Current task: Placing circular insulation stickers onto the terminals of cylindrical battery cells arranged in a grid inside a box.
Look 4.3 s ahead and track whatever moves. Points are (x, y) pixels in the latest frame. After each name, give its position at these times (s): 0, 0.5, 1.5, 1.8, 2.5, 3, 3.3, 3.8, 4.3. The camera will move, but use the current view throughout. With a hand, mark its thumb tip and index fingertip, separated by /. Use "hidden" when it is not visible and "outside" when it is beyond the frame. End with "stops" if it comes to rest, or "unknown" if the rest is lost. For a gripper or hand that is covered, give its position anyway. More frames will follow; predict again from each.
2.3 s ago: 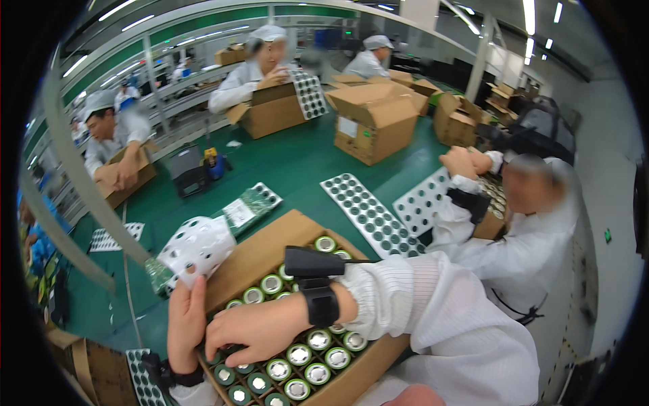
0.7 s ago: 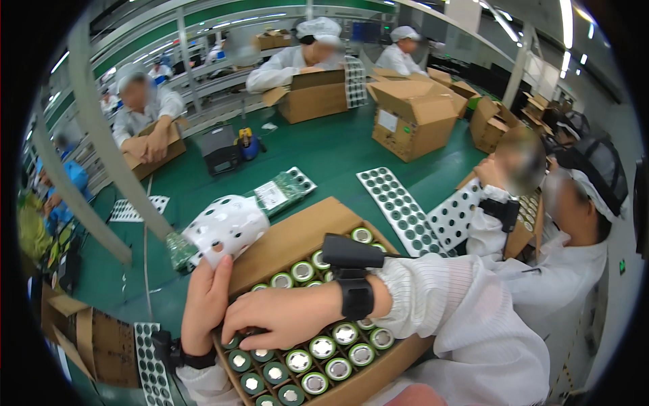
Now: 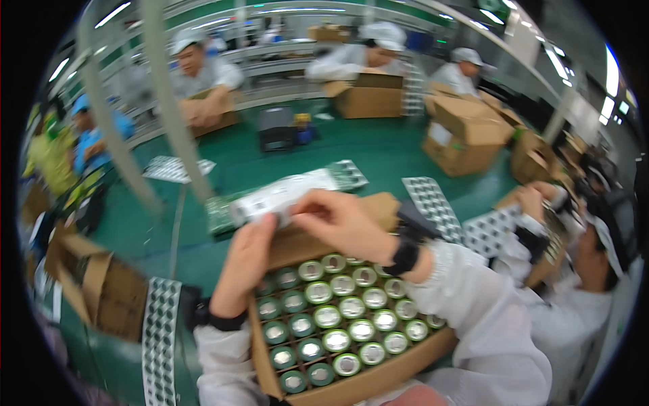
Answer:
white perforated sticker backing sheet: (282, 198) (267, 199) (266, 200) (265, 198) (263, 199) (265, 200) (264, 200) (273, 199) (257, 200)
left hand: (268, 216)/(281, 217) (240, 217)/(245, 216) (241, 221)/(251, 219) (243, 221)/(253, 219) (243, 222)/(253, 218) (248, 221)/(261, 221) (248, 222)/(259, 224) unknown
right hand: (299, 217)/(293, 212) (285, 221)/(288, 216) (278, 225)/(279, 221) stops

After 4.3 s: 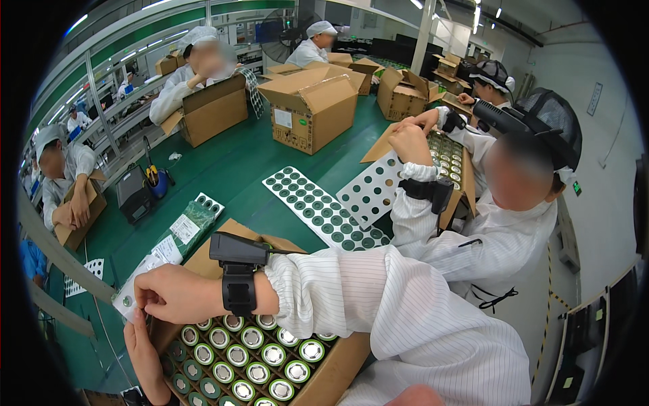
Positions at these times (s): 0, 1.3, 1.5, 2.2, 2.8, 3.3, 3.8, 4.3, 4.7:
white perforated sticker backing sheet: (132, 285) (135, 283) (137, 280) (138, 280) (131, 298) (132, 296) (140, 295) stops
left hand: (133, 310)/(145, 302) (131, 317)/(136, 308) (132, 314)/(139, 306) (131, 315)/(136, 307) (130, 314)/(142, 310) (138, 310)/(152, 309) (155, 306)/(163, 300) stops

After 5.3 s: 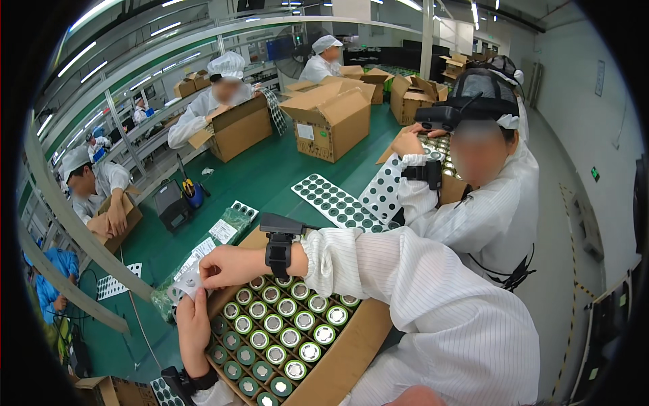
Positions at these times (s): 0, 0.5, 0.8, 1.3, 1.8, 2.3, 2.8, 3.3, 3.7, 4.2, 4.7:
dark green ring insulation sticker: hidden hidden (203, 298) (203, 290) (204, 286) (201, 295) (229, 296) (239, 308) stops
left hand: (199, 289)/(206, 291) (202, 291)/(206, 287) (210, 294)/(208, 287) (212, 289)/(211, 289) (201, 286)/(213, 288) (195, 285)/(210, 289) (183, 283)/(203, 276) (183, 285)/(205, 290) (184, 285)/(206, 298) stops
right hand: (206, 286)/(210, 283) (207, 287)/(210, 283) (209, 287)/(211, 283) (207, 278)/(203, 274) (209, 283)/(205, 280) (214, 291)/(206, 287) (227, 287)/(232, 283) (237, 299)/(243, 295) stops

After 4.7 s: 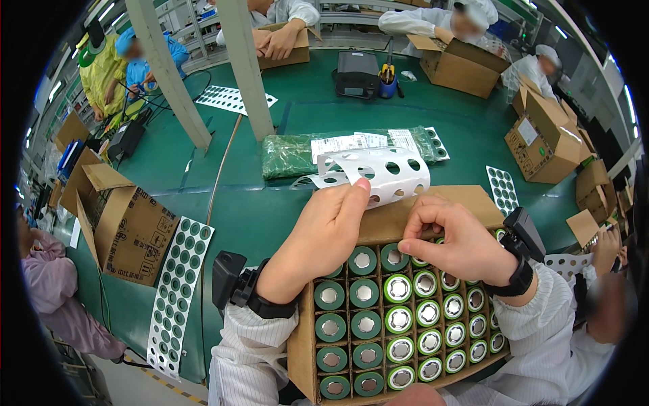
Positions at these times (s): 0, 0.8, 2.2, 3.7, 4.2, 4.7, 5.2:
left hand: (362, 178)/(364, 209) (362, 176)/(368, 203) (358, 179)/(361, 204) (363, 181)/(376, 191) (361, 179)/(358, 205) (363, 178)/(371, 197) (381, 177)/(380, 192)
right hand: (403, 248)/(415, 246) (404, 249)/(415, 244) (401, 251)/(411, 246) (418, 268)/(410, 258) (435, 288)/(423, 270) (437, 271)/(426, 257) (447, 275)/(434, 267)

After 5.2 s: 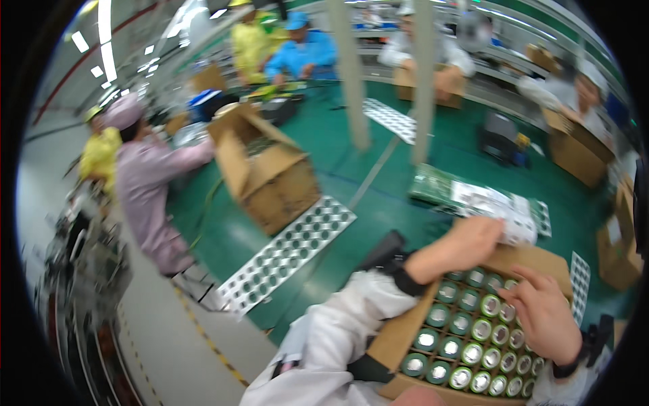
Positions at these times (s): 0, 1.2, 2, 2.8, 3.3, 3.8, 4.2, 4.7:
white perforated sticker backing sheet: (502, 215) (485, 210) (492, 218) (499, 221) (496, 224) (498, 224) (503, 208) (506, 208)
left hand: (499, 223)/(493, 235) (493, 212)/(489, 228) (488, 215)/(484, 229) (493, 218)/(487, 235) (486, 216)/(487, 231) (484, 214)/(490, 227) (478, 201)/(491, 202) (476, 192)/(498, 195)
right hand: (519, 306)/(513, 297) (510, 288)/(504, 276) (533, 338)/(525, 323) unknown

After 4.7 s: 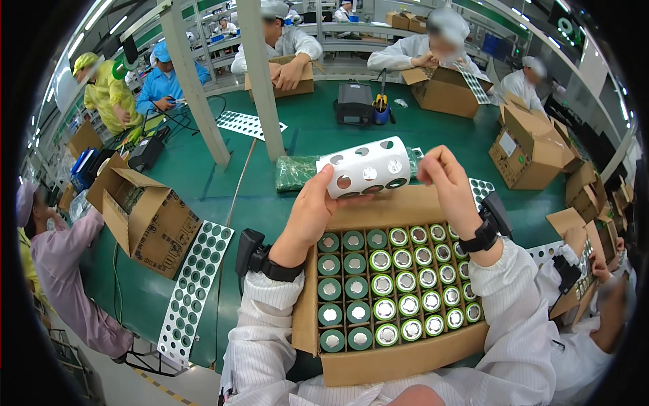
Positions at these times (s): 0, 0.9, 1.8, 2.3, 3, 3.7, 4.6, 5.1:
white perforated sticker backing sheet: (367, 166) (359, 168) (367, 174) (357, 171) (349, 172) (359, 169) (358, 167) (357, 174)
dark green ring insulation sticker: hidden hidden (401, 194) (400, 199) (400, 204) (397, 208) (390, 248) (381, 262)
left hand: (328, 164)/(356, 157) (353, 176)/(367, 167) (362, 177)/(379, 172) (369, 191)/(380, 181) (371, 193)/(378, 187) (371, 194)/(378, 183) (360, 183)/(370, 174) (364, 190)/(371, 183)
right hand: (428, 154)/(424, 168) (403, 187)/(402, 176) (409, 189)/(405, 178) (408, 193)/(403, 182) (407, 199)/(405, 189) (406, 203)/(408, 194) (402, 243)/(408, 240) (389, 257)/(398, 252)

